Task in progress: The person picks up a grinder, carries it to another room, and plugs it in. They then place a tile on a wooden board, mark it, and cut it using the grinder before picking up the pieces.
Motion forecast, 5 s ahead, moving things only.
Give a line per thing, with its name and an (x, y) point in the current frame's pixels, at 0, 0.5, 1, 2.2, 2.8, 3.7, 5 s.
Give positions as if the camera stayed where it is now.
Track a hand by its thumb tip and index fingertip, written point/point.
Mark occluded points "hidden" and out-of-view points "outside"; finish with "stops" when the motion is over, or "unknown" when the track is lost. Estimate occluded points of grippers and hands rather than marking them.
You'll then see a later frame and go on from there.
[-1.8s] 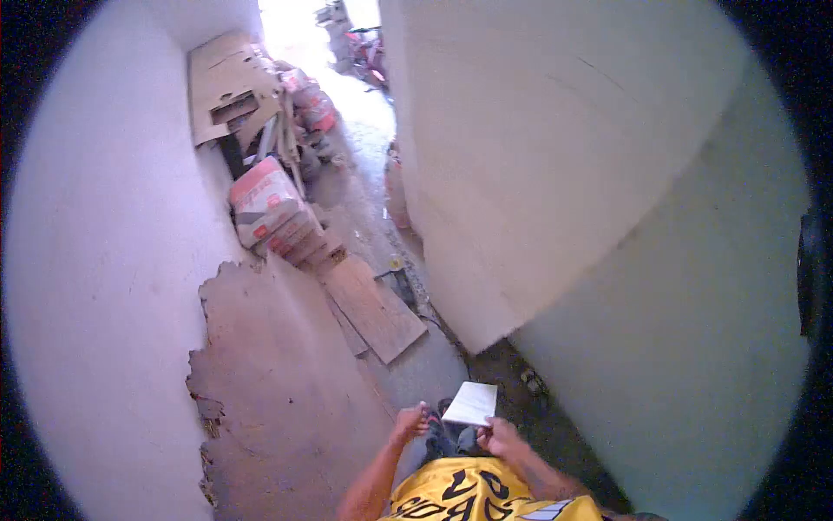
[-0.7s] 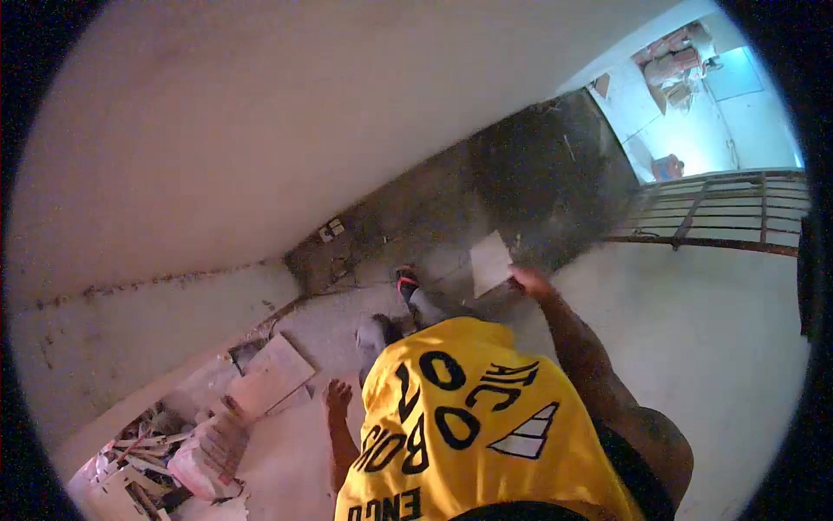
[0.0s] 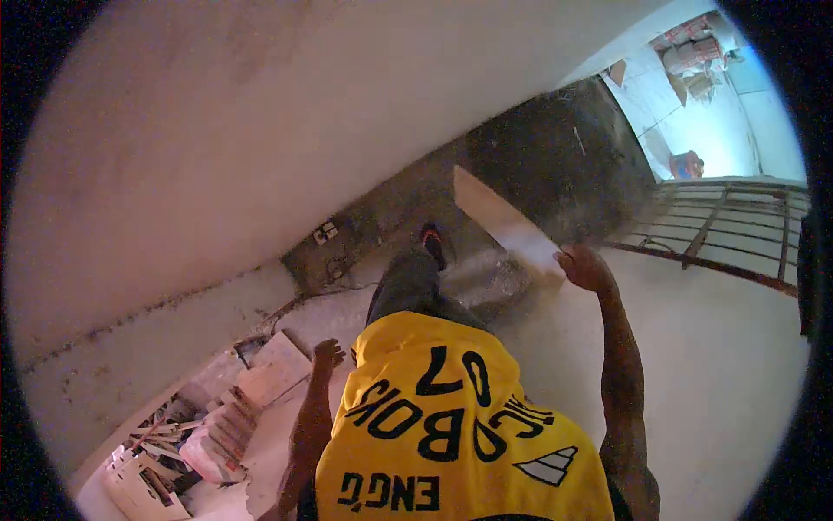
white tile with ribbed brown back: (508, 228) (516, 204) (528, 178) (478, 174) (452, 236) (455, 243) (460, 244)
left hand: (330, 340)/(335, 339) (426, 215)/(448, 233) (463, 210)/(462, 211) (457, 235)/(452, 237) (456, 307)/(448, 312) (459, 313)/(450, 317) (448, 290)/(442, 285)
right hand: (556, 259)/(563, 259) (588, 208)/(581, 198) (595, 185)/(580, 173) (534, 138)/(526, 134) (490, 164)/(478, 171) (493, 172)/(480, 180) (510, 182)/(491, 174)

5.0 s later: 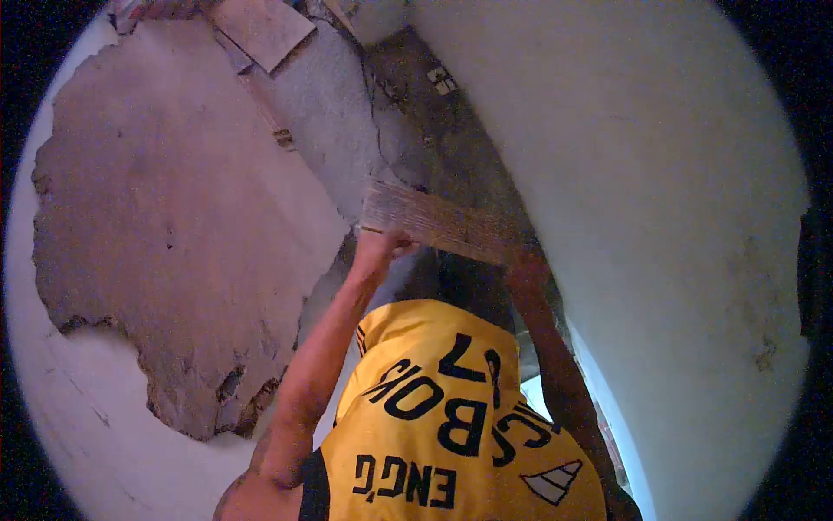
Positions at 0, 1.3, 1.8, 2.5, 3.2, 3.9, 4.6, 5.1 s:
white tile with ribbed brown back: (445, 224) (421, 194) (349, 163) (288, 176) (323, 186) (322, 193) (304, 170) (292, 128)
left hand: (405, 227)/(405, 217) (406, 255)/(377, 247) (329, 200)/(326, 195) (279, 196)/(279, 193) (322, 196)/(320, 198) (323, 202)/(321, 206) (303, 174)/(301, 175) (270, 102)/(256, 101)
right hand: (506, 266)/(512, 246) (459, 204)/(446, 190) (338, 192)/(340, 184) (313, 59)/(316, 57) (315, 47)/(316, 48) (257, 77)/(267, 75) (271, 79)/(280, 80) (274, 76)/(281, 79)

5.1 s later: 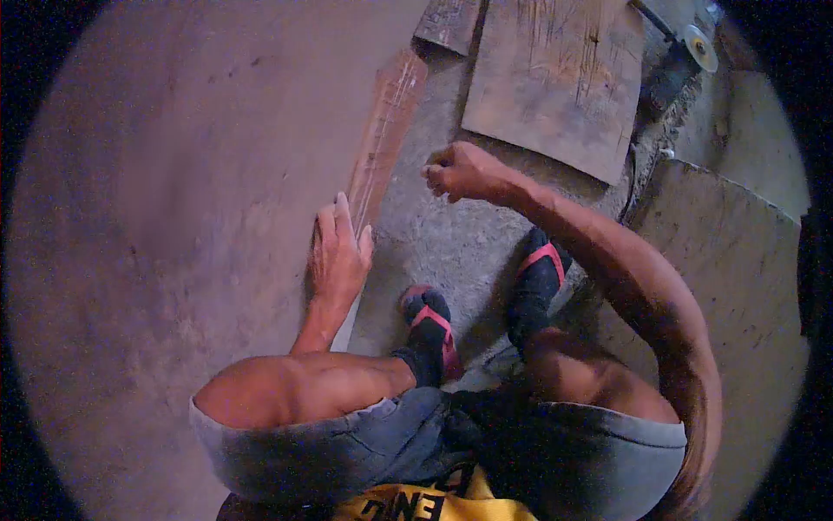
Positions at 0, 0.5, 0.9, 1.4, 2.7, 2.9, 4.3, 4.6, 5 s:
white marbled rectangular tile: (381, 150) (416, 143) (472, 167) (519, 119) (556, 44) (567, 39) (651, 29) (651, 29) (618, 20)
corded angle grinder: (673, 76) (673, 76) (673, 76) (673, 76) (681, 67) (683, 63) (650, 34) (677, 49) (684, 57)
left hand: (366, 230)/(343, 196) (399, 232)/(395, 206) (418, 213)/(404, 189) (485, 115)/(495, 122) (534, 66)/(512, 54) (550, 58)/(531, 44) outside (555, 94)/(573, 43) (553, 117)/(569, 57)
right hand: (425, 173)/(432, 183) (401, 164)/(404, 172) (494, 170)/(487, 169) (563, 105)/(556, 107) (650, 68)/(679, 91) (656, 69)/(678, 87) (618, 45)/(622, 54) (650, 47)/(651, 60) (658, 60)/(660, 67)

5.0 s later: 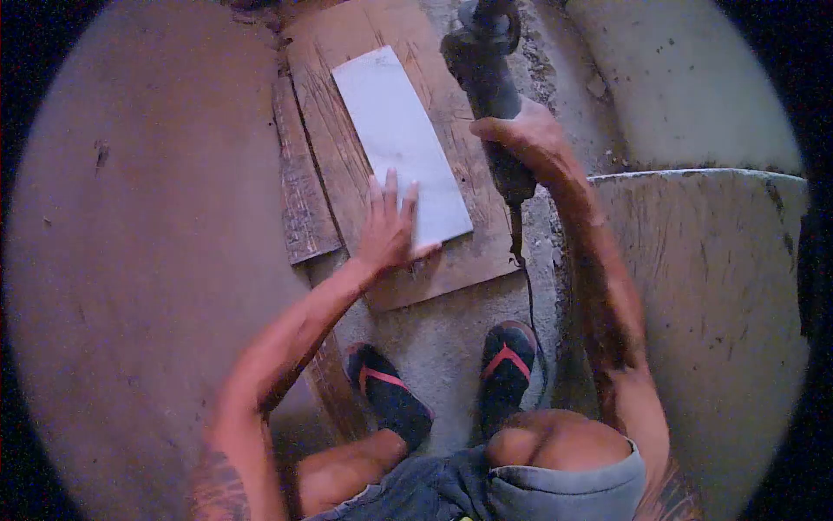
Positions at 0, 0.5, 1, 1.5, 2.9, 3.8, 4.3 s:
corded angle grinder: (496, 104) (416, 72) (375, 56) (372, 58) (375, 65) stops
left hand: (436, 244)/(414, 180) (390, 170)/(369, 108) (399, 181)/(369, 114) stops
right hand: (478, 128)/(491, 123) (397, 103)/(414, 107) (364, 85)/(383, 86) (357, 80)/(380, 84) (360, 82)/(383, 85) (362, 88)/(387, 89) (364, 90)/(390, 92)

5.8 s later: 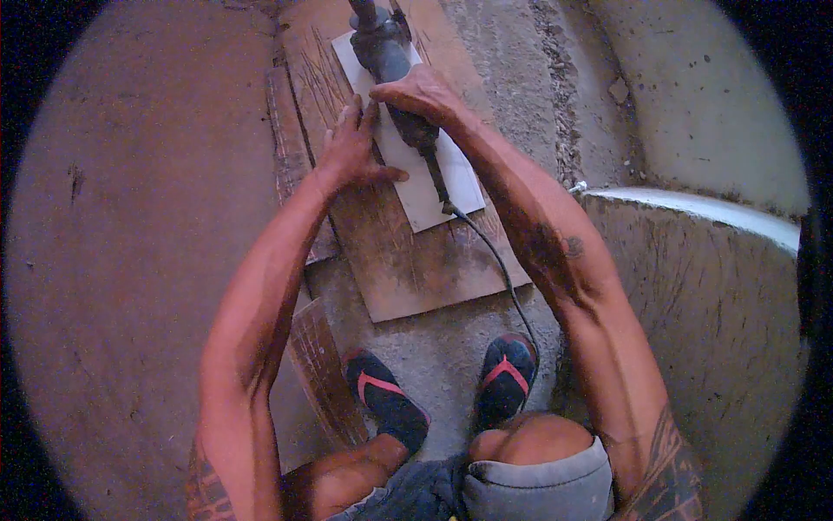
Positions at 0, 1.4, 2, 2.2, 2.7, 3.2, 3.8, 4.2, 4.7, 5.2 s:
corded angle grinder: (393, 73) (398, 86) (402, 92) (403, 94) (406, 99) (409, 106) (413, 115) stops
left hand: (401, 176)/(372, 97) (397, 175)/(371, 99) (397, 177)/(374, 99) (398, 177)/(371, 99) (398, 175)/(370, 98) (395, 174)/(373, 99) (397, 174)/(372, 99) (396, 175)/(371, 101) (395, 173)/(369, 100) (410, 234)/(389, 152)
right hand: (374, 95)/(405, 97) (383, 110)/(410, 114) (386, 119)/(415, 118) (386, 120)/(416, 119) (390, 126)/(421, 125) (394, 135)/(422, 135) (401, 146)/(426, 146) (406, 153)/(433, 153) (405, 151)/(429, 150) (401, 153)/(427, 148)

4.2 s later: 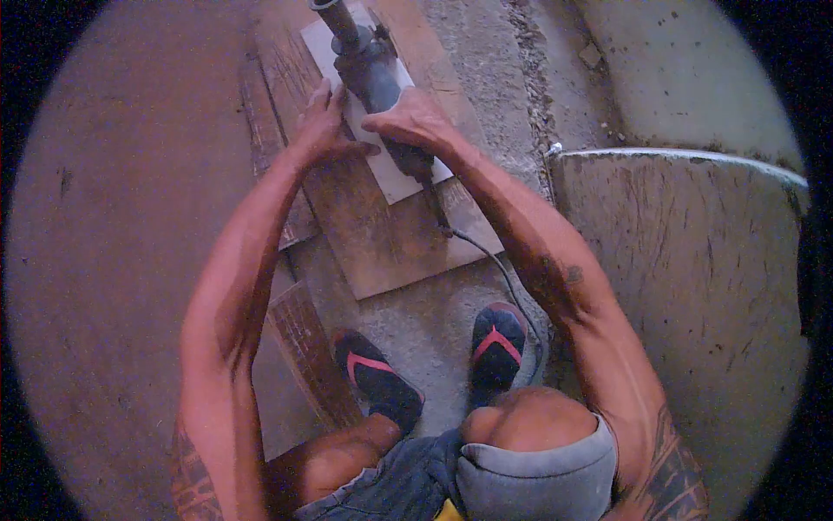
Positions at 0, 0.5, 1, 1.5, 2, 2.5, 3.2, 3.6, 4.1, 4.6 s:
corded angle grinder: (381, 94) (381, 93) (382, 94) (384, 98) (382, 98) (383, 105) (390, 114) (397, 118) (400, 124) (405, 129)
left hand: (369, 151)/(340, 82) (367, 149)/(338, 82) (385, 208)/(358, 128) (385, 205)/(360, 128) (386, 205)/(359, 128) (386, 206)/(357, 127) (382, 204)/(359, 126) (385, 206)/(361, 127) stops
right hand: (372, 125)/(401, 124) (372, 124)/(398, 123) (368, 126)/(396, 121) (371, 129)/(393, 120) (368, 130)/(398, 122) (370, 134)/(403, 132) (376, 142)/(408, 137) (388, 149)/(415, 144) (392, 160)/(420, 151) (399, 164)/(418, 158)

